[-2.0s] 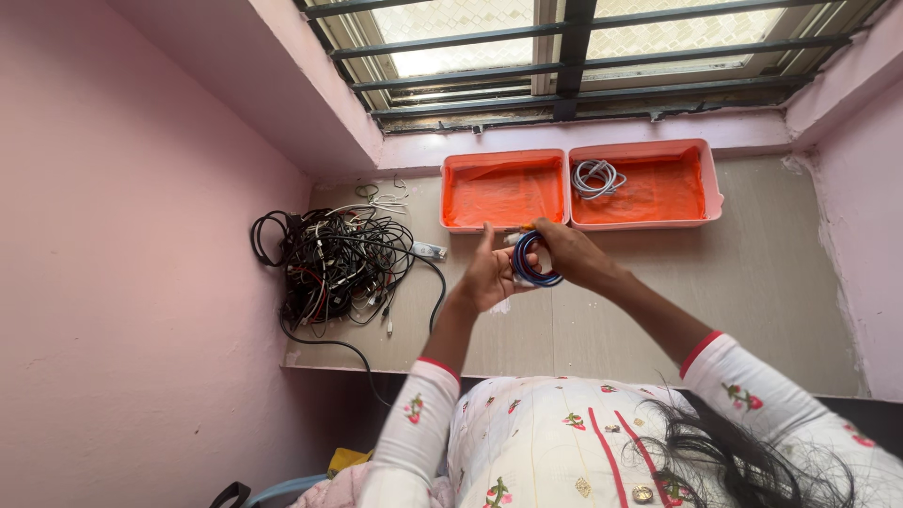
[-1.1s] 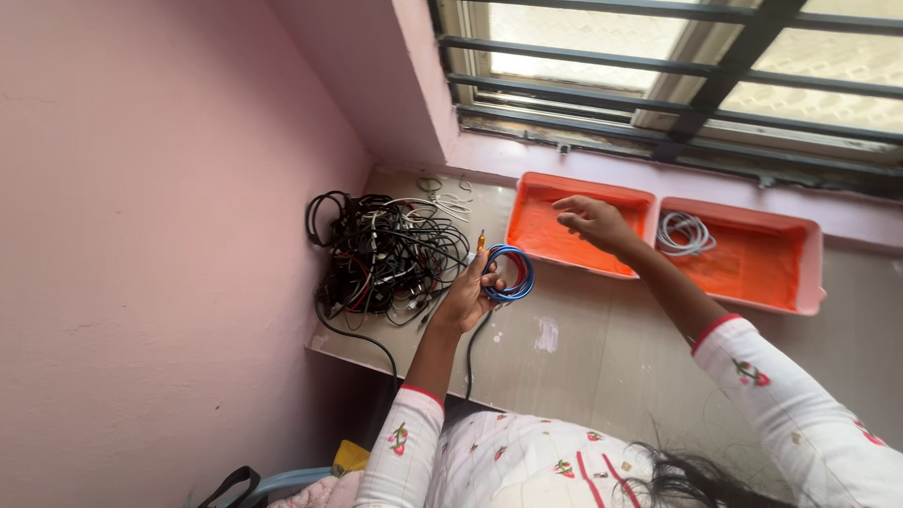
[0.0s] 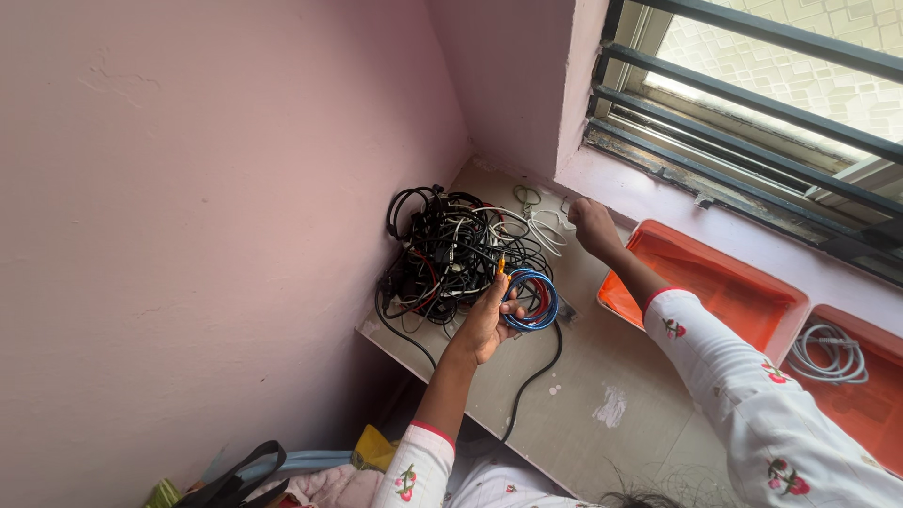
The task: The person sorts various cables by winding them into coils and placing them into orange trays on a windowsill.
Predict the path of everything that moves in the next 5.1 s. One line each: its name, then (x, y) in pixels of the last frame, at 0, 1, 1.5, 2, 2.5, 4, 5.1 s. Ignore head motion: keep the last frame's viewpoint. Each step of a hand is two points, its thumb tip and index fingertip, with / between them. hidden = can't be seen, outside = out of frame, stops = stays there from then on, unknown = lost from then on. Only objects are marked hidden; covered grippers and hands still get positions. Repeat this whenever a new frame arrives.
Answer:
red and blue coiled cables: (529, 299) (546, 311) (618, 351) (698, 398) (737, 414) (739, 396) (718, 419)
white twist tie: (566, 207) (566, 240) (642, 322) (770, 375) (757, 395) (802, 404) (764, 446)
left hand: (497, 274)/(511, 295) (521, 283)/(531, 306) (603, 316)/(608, 338) (691, 382)/(678, 390) (732, 409)/(702, 401) (732, 364)/(726, 376) (715, 367)/(700, 396)
right hand: (575, 217)/(573, 217) (572, 243)/(572, 243) (662, 323)/(650, 314) (770, 372)/(777, 362) (760, 384)/(746, 373) (760, 396)/(779, 380) (772, 429)/(767, 413)

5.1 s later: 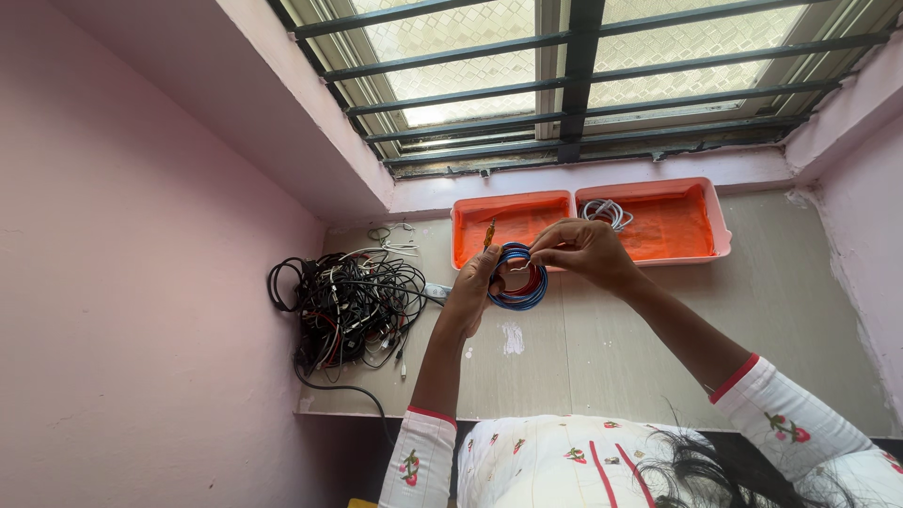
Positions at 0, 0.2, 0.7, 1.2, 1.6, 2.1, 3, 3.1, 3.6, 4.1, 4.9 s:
red and blue coiled cables: (519, 277) (522, 278) (527, 277) (533, 269) (540, 271) (532, 288) (525, 289) (524, 286) (531, 282) stops
white twist tie: (519, 265) (522, 268) (527, 250) (532, 231) (538, 244) (545, 260) (543, 261) (542, 258) (532, 257) (525, 249) (525, 253)
left hand: (491, 244)/(504, 271) (497, 245)/(508, 270) (509, 250)/(520, 270) (512, 249)/(527, 261) (521, 251)/(536, 253) (511, 249)/(526, 271) (510, 245)/(521, 268) (506, 244)/(514, 269) (508, 246)/(523, 260) (513, 244)/(525, 254) (526, 256)/(522, 267)
right hand: (537, 258)/(535, 252) (530, 265)/(536, 252) (530, 263)/(533, 244) (535, 250)/(540, 226) (537, 251)/(531, 230) (553, 254)/(540, 261) (560, 258)/(553, 254) (556, 258)/(549, 252) (538, 263)/(542, 248) (534, 266)/(529, 235) (535, 263)/(537, 244)

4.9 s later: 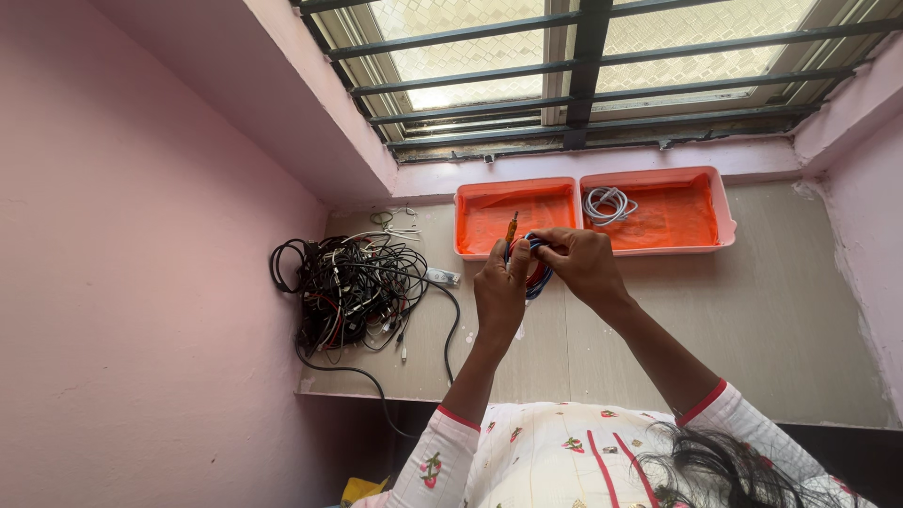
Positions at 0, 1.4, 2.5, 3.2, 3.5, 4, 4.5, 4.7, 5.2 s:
red and blue coiled cables: (533, 270) (572, 256) (577, 250) (575, 248) (576, 244) (578, 246) (576, 247) (571, 248) (563, 243)
white twist tie: (526, 238) (538, 237) (549, 234) (534, 241) (533, 238) (534, 241) (540, 238) (528, 234) (528, 219)
left hand: (526, 241)/(523, 253) (540, 235)/(526, 230) (538, 242)/(528, 234) (494, 219)/(496, 222) (522, 251)/(524, 213) (516, 249)/(529, 234) (532, 243)/(525, 232) (519, 231)/(516, 234) (512, 227)/(542, 231)
right hand: (536, 249)/(538, 230) (548, 248)/(547, 219) (546, 246)/(538, 237) (540, 240)/(541, 217) (543, 243)/(537, 222) (542, 247)/(534, 236) (543, 245)/(539, 230) (542, 243)/(538, 220) (553, 228)/(547, 204)

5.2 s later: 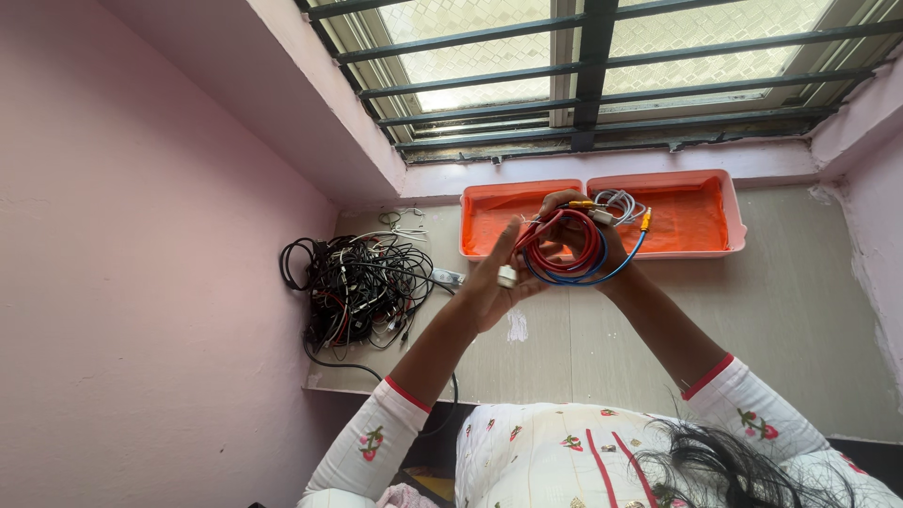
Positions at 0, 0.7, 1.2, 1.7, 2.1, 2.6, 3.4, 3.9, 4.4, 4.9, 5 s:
red and blue coiled cables: (566, 246) (517, 242) (521, 223) (487, 222) (514, 235) (512, 241) (511, 256) (496, 257) (520, 268) (525, 278) (522, 277)
white twist tie: (531, 222) (517, 205) (530, 193) (493, 193) (530, 206) (532, 219) (529, 232) (556, 239) (542, 234) (545, 232) (554, 230)
left hand: (515, 229)/(545, 234) (503, 218)/(500, 228) (497, 217)/(494, 198) (451, 204)/(456, 195) (479, 209)/(488, 202) (490, 214)/(496, 205) (489, 223)/(499, 223) (479, 218)/(485, 216) (506, 232)/(512, 232) (522, 252)/(522, 249) (517, 249)/(519, 247)
right hand: (555, 230)/(550, 206) (566, 217)/(536, 203) (545, 218)/(546, 192) (567, 228)/(556, 214) (555, 224)/(549, 220) (550, 233)/(534, 236) (541, 238)/(534, 206) (561, 221)/(561, 225) (542, 231)/(548, 227) (546, 227)/(551, 225) (557, 211)/(561, 205)

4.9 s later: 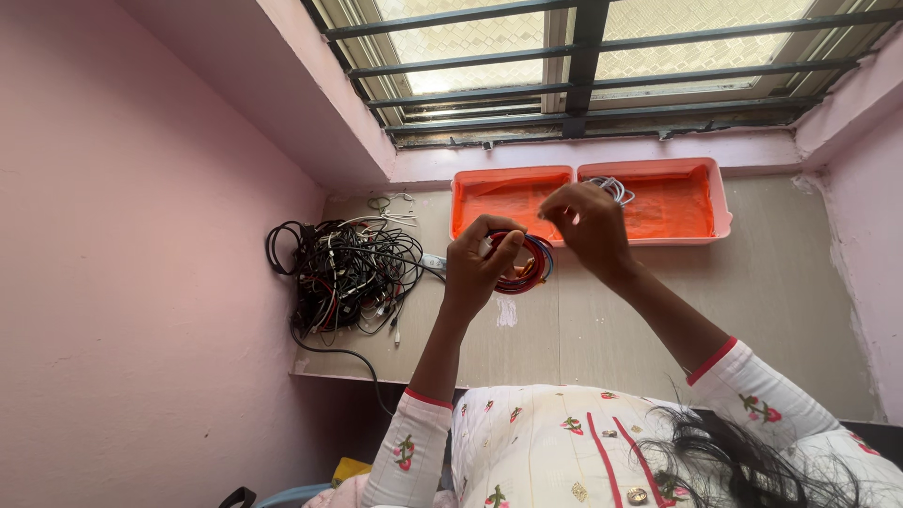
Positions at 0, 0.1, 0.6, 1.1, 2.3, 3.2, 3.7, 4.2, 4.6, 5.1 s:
red and blue coiled cables: (519, 262) (517, 261) (515, 255) (516, 255) (503, 251) (502, 251) (510, 254) (511, 257) (514, 270) (519, 267)
white twist tie: (540, 216) (549, 214) (521, 227) (513, 209) (498, 213) (501, 211) (510, 213) (508, 214) (518, 221) (529, 230)
left hand: (518, 236)/(517, 233) (513, 233)/(514, 231) (509, 220)/(513, 221) (510, 224)/(513, 225) (468, 212)/(495, 214) (473, 206)/(500, 213) (481, 211)/(509, 217) (492, 212)/(510, 224) (520, 222)/(520, 236) (543, 240)/(525, 231)
right hand: (541, 211)/(546, 209) (553, 195)/(557, 188) (521, 250)/(519, 243) (518, 237)/(523, 211) (512, 243)/(507, 205) (518, 224)/(517, 213) (530, 208)/(530, 203) (528, 227)/(514, 210) (552, 243)/(535, 233) (545, 245)/(542, 237)

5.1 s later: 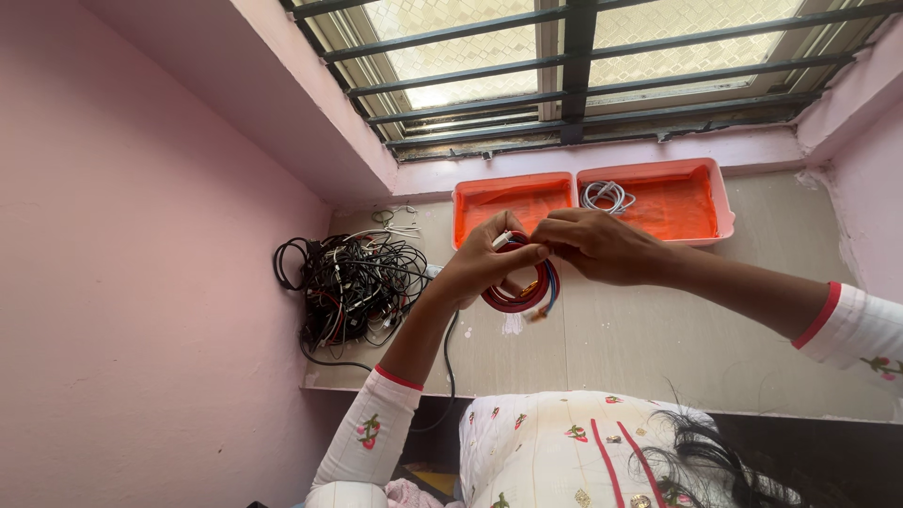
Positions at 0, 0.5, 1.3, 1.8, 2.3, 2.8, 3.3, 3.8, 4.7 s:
red and blue coiled cables: (519, 277) (518, 277) (523, 268) (540, 263) (531, 246) (529, 230) (535, 238) (555, 244) (598, 198)
white twist tie: (528, 240) (540, 247) (545, 236) (562, 246) (532, 210) (509, 202) (517, 211) (545, 218) (572, 194)
left hand: (542, 250)/(525, 241) (526, 234)/(530, 240) (529, 224)/(527, 226) (566, 263)/(551, 242) (527, 221)/(516, 218) (488, 215)/(495, 219) (494, 218)/(503, 228) (511, 223)/(535, 218) (543, 248)/(553, 255)
right hand: (546, 254)/(542, 246) (553, 259)/(542, 241) (558, 252)/(553, 229) (561, 230)/(568, 245) (581, 203)/(572, 216) (569, 233)/(579, 211) (563, 245)/(568, 215) (573, 245)/(566, 236) (610, 191)/(610, 183)

